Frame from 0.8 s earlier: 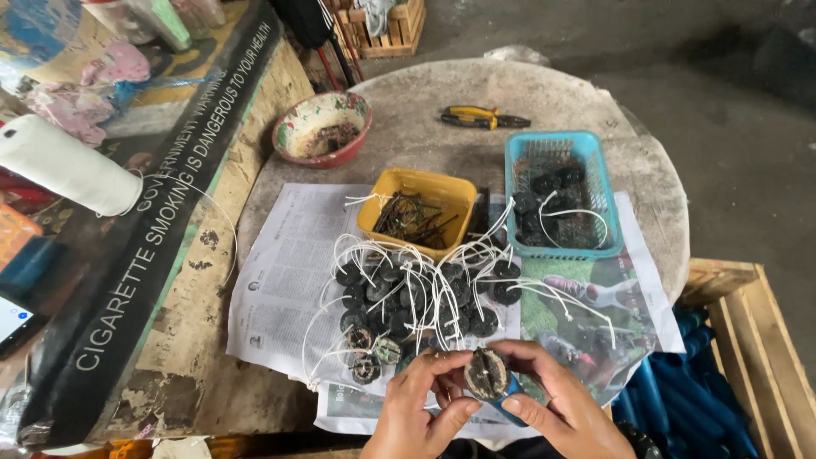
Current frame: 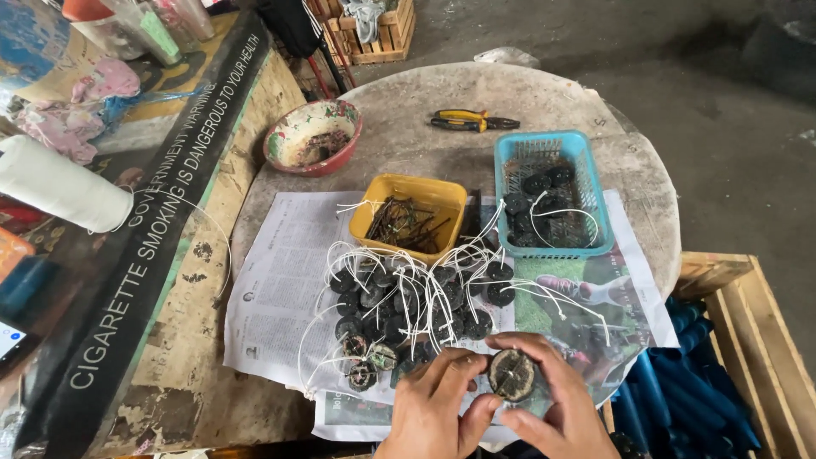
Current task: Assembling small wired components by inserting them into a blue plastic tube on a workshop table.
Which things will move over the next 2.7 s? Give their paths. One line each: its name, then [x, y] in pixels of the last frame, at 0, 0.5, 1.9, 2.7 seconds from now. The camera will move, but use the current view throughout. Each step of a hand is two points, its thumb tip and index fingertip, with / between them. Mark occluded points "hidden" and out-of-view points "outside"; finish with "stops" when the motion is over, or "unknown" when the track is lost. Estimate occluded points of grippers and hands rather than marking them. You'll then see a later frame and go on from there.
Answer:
blue plastic tube with round dark cap: [511, 376] [506, 388] [513, 386] [483, 392]
left hand: [493, 394]/[482, 361] [473, 390]/[478, 375] [480, 385]/[479, 389] [472, 415]/[458, 362]
right hand: [507, 401]/[495, 340] [499, 412]/[493, 358] [513, 404]/[497, 356] [477, 415]/[481, 352]

